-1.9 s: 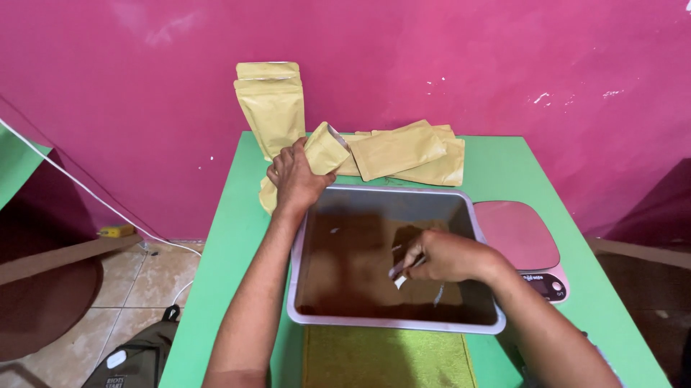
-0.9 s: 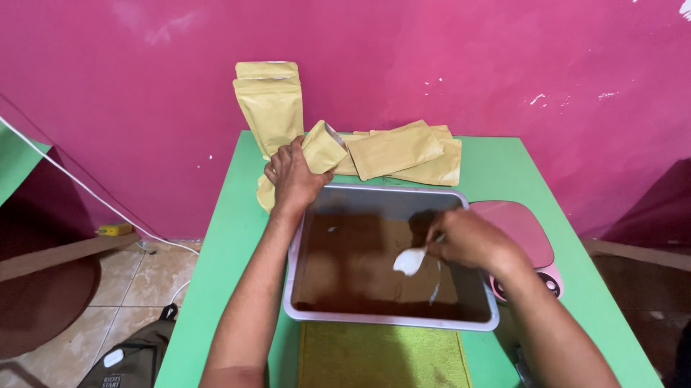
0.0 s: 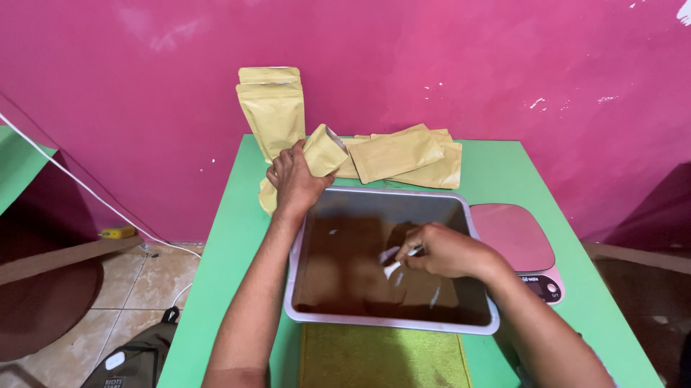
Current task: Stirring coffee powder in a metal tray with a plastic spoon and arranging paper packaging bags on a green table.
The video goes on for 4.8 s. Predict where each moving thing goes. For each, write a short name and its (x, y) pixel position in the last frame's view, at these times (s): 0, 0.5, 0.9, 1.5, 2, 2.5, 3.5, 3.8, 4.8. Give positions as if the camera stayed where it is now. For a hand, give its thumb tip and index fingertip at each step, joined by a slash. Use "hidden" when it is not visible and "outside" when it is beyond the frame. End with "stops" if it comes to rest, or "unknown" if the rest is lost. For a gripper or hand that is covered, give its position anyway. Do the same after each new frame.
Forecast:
white plastic spoon: (401, 262) (405, 265) (409, 274) (423, 249) (404, 271) (402, 252) (414, 233) (397, 260) (414, 274)
open kraft paper pouch: (306, 166) (306, 167) (305, 166) (306, 166) (304, 174) (306, 172) (281, 198) (278, 201) (276, 201)
left hand: (335, 179)/(304, 142) (335, 179)/(304, 143) (335, 179)/(304, 143) (336, 179)/(304, 143) (337, 184)/(303, 150) (339, 182)/(305, 144) (311, 222)/(280, 189) (311, 225)/(278, 195) (309, 224)/(278, 195)
right hand: (408, 260)/(399, 256) (414, 266)/(402, 265) (417, 271)/(406, 269) (428, 252)/(422, 249) (411, 265)/(405, 264) (420, 253)/(410, 240) (434, 235)/(427, 233) (430, 264)/(419, 270) (423, 268)/(417, 270)

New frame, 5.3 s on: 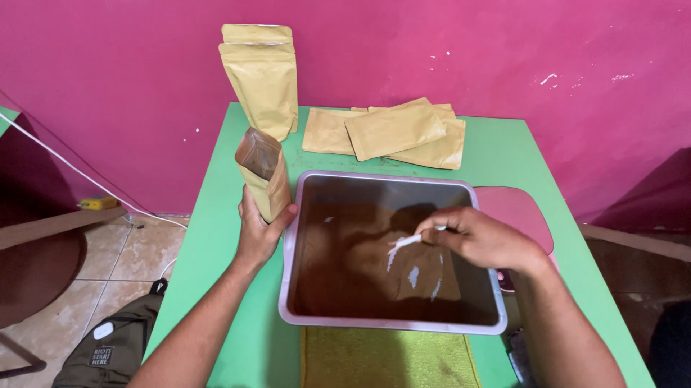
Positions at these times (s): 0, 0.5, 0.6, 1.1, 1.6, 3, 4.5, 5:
white plastic spoon: (411, 239) (425, 211) (427, 208) (437, 200) (442, 205) (398, 243) (439, 210) (410, 245)
right hand: (428, 233)/(410, 241) (457, 207)/(445, 211) (457, 204)/(448, 208) (466, 199)/(458, 203) (468, 201)/(468, 204) (422, 236)/(411, 241) (457, 213)/(455, 208) (427, 236)/(414, 236)

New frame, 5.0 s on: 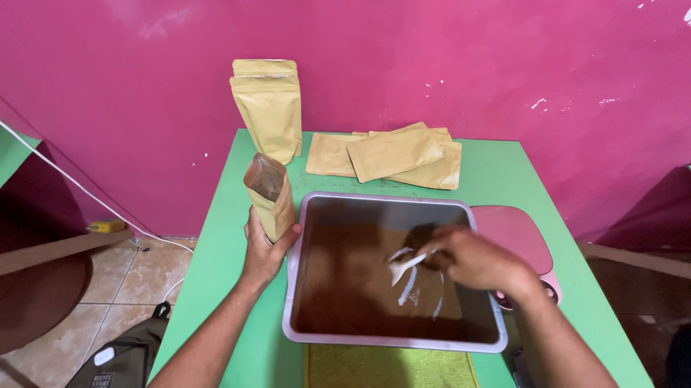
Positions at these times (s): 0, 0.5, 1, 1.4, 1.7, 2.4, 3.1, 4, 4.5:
white plastic spoon: (410, 263) (426, 251) (426, 224) (392, 267) (411, 254) (438, 239) (384, 266) (393, 296) (391, 274)
right hand: (427, 254)/(415, 254) (450, 242)/(438, 241) (452, 228)/(443, 225) (424, 255)/(415, 258) (444, 248)/(434, 251) (462, 239)/(459, 238) (415, 266)/(404, 268) (414, 290)/(402, 294) (417, 268)/(401, 268)

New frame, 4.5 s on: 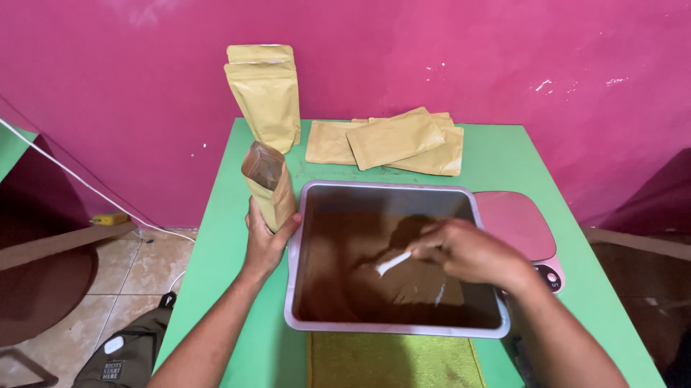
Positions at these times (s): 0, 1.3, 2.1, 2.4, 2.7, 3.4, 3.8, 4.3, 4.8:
white plastic spoon: (393, 262) (396, 247) (409, 253) (433, 216) (424, 214) (411, 218) (403, 223) (403, 247) (409, 278)
right hand: (419, 255)/(403, 256) (425, 246)/(409, 249) (441, 253)/(432, 253) (457, 224)/(453, 218) (447, 222)/(444, 214) (437, 224)/(433, 216) (427, 228)/(424, 221) (423, 242)/(419, 247) (409, 271)/(413, 271)

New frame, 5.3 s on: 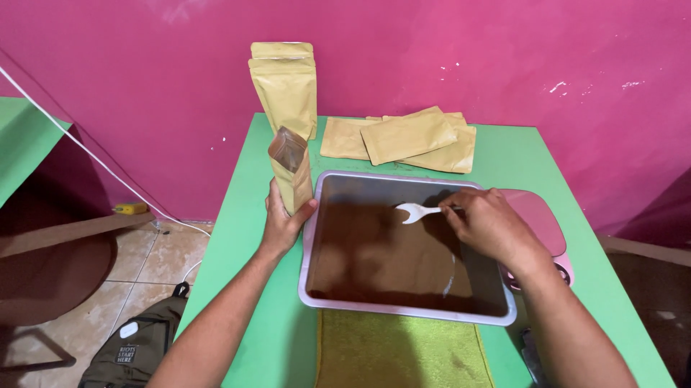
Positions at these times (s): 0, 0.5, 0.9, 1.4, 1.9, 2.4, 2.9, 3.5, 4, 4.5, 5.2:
white plastic spoon: (426, 210) (413, 277) (444, 218) (430, 235) (419, 240) (423, 226) stops
right hand: (445, 212)/(442, 208) (419, 273)/(410, 277) (456, 222)/(455, 218) (439, 234)/(435, 229) (432, 240)/(420, 238) (432, 228)/(433, 222) (429, 231)/(430, 227) stops

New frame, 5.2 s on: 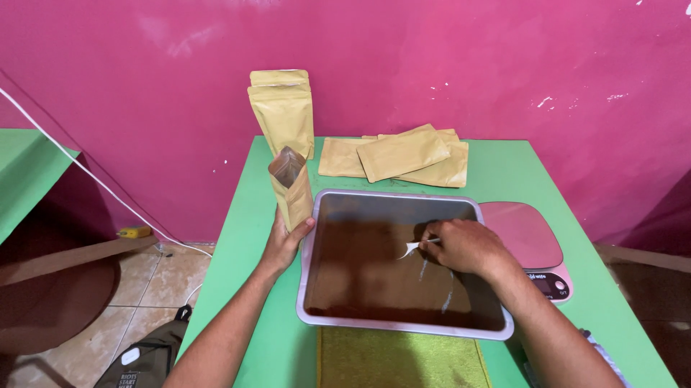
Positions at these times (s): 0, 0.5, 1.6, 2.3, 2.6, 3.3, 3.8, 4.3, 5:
white plastic spoon: (418, 244) (418, 244) (412, 220) (425, 266) (445, 244) (418, 247) stops
right hand: (425, 247)/(426, 241) (423, 247)/(426, 242) (437, 222)/(427, 222) (430, 259)/(425, 259) (447, 250)/(447, 242) (421, 251)/(429, 245) (425, 243)/(426, 244) (426, 243)/(425, 243) (422, 248)/(430, 244)

